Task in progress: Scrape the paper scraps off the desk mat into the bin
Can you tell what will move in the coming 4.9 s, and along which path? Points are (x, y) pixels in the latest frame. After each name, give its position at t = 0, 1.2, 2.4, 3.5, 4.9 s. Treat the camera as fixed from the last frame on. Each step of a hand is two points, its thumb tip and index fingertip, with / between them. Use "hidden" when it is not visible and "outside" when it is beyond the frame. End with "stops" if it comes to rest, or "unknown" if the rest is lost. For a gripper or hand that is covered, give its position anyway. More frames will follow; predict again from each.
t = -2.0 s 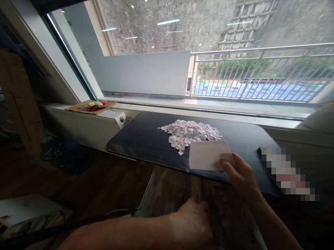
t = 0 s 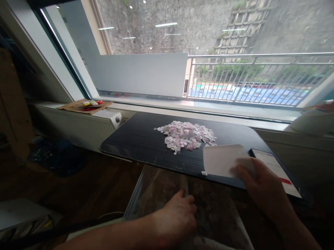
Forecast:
white plastic scraper: (224, 160) (237, 146) (224, 150) (217, 155) (212, 164)
clear plastic bin: (187, 208) (182, 208) (180, 203) (201, 207) (202, 208)
left hand: (186, 228)/(184, 229) (186, 223)/(180, 226) (189, 224)/(183, 224) (202, 243)/(197, 243) (200, 225)/(200, 230)
right hand: (236, 164)/(235, 161) (242, 153)/(242, 152) (235, 155)/(233, 154) (227, 164)/(227, 163) (225, 170)/(225, 172)

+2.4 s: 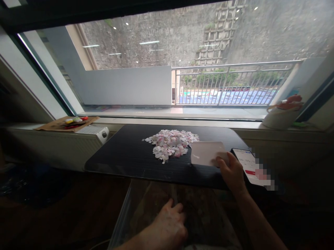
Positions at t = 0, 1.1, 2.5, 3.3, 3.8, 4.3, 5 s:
white plastic scraper: (208, 153) (202, 159) (199, 169) (204, 158) (199, 163) (190, 168) (194, 145)
clear plastic bin: (174, 215) (194, 216) (194, 216) (194, 216) (193, 216) (191, 216) (175, 214)
left hand: (184, 237)/(178, 238) outside (194, 235)/(193, 241) (193, 238)/(192, 242) (192, 238)/(192, 241) (190, 237)/(190, 239) (180, 239)/(175, 240)
right hand: (217, 157)/(217, 157) (211, 167)/(212, 166) (209, 174)/(210, 175) (212, 163)/(213, 164) (208, 170)/(208, 170) (201, 171)/(201, 172) (202, 150)/(202, 148)

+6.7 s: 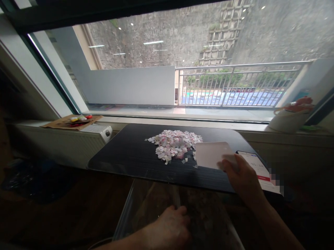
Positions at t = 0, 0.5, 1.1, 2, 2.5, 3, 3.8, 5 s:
white plastic scraper: (214, 155) (212, 159) (210, 159) (207, 166) (204, 170) (211, 158) (214, 164) (206, 154)
clear plastic bin: (176, 217) (195, 220) (200, 221) (200, 221) (200, 221) (176, 220) (172, 221) (172, 221)
left hand: (184, 245)/(178, 244) outside outside outside outside (178, 245)/(173, 248) (174, 241)/(169, 246) (174, 242)/(170, 245)
right hand: (222, 160)/(222, 158) (220, 164)/(220, 164) (218, 165)/(219, 164) (216, 169)/(216, 169) (215, 173)/(216, 173) (220, 163)/(220, 164) (223, 167)/(222, 166) (213, 157)/(215, 158)

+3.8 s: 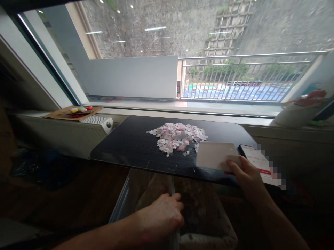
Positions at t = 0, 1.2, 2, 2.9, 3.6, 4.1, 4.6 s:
white plastic scraper: (217, 156) (209, 146) (218, 154) (214, 148) (215, 152) (219, 153) (216, 153)
clear plastic bin: (173, 208) (173, 208) (197, 210) (197, 209) (189, 209) (186, 210) (193, 210)
left hand: (175, 227)/(171, 230) (175, 227)/(172, 230) (195, 237)/(192, 239) (195, 239)/(194, 240) (186, 230)/(184, 231) (185, 233)/(182, 234) (195, 245)/(190, 246)
right hand: (227, 160)/(226, 159) (217, 150)/(218, 150) (226, 159)/(226, 160) (221, 154)/(222, 154) (225, 156)/(224, 154) (230, 158)/(229, 157) (227, 158)/(226, 159)

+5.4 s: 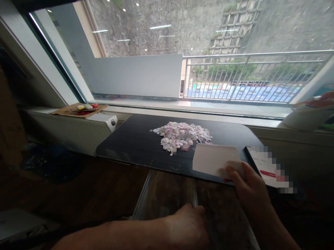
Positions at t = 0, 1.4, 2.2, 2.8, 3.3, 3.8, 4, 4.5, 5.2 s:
white plastic scraper: (216, 160) (222, 143) (206, 129) (214, 144) (216, 153) (217, 151) (216, 153) (211, 152) (207, 153)
clear plastic bin: (195, 209) (178, 205) (177, 202) (177, 198) (175, 202) (176, 203) (175, 204) (186, 206) (187, 207)
left hand: (196, 243)/(191, 243) (179, 229)/(175, 230) (181, 228)/(174, 227) (181, 225)/(175, 223) (182, 226)/(175, 225) (182, 227)/(176, 229) (182, 228)/(177, 229) (191, 236)/(184, 235) (191, 236)/(186, 236)
right hand: (226, 166)/(226, 166) (228, 149)/(228, 147) (211, 134)/(209, 132) (221, 151)/(220, 148) (226, 157)/(226, 156) (227, 156)/(226, 155) (226, 157)/(225, 156) (221, 157)/(220, 155) (217, 161)/(215, 156)

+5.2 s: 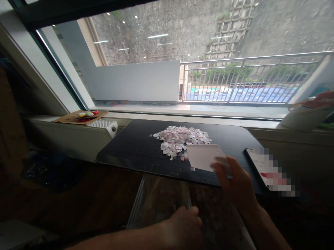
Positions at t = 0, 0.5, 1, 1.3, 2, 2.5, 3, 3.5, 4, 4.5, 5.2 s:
white plastic scraper: (206, 157) (207, 156) (210, 155) (213, 158) (210, 156) (208, 160) (207, 162) (215, 151) (215, 158) (213, 161) (216, 166)
clear plastic bin: (189, 213) (189, 214) (189, 214) (196, 214) (184, 213) (188, 214) (194, 214) (190, 213) (176, 211) stops
left hand: (194, 245)/(189, 245) (194, 245)/(190, 246) (194, 247)/(191, 248) outside (185, 240)/(182, 241) (190, 245)/(187, 243) (195, 244)/(193, 244) (188, 240)/(185, 240) (177, 233)/(174, 236) stops
right hand: (216, 165)/(214, 160) (215, 163)/(214, 158) (220, 163)/(219, 159) (222, 165)/(222, 162) (220, 162)/(220, 159) (219, 165)/(219, 161) (218, 168)/(217, 167) (224, 158)/(225, 156) (225, 162)/(224, 159) (224, 165)/(223, 161) (227, 168)/(225, 164)

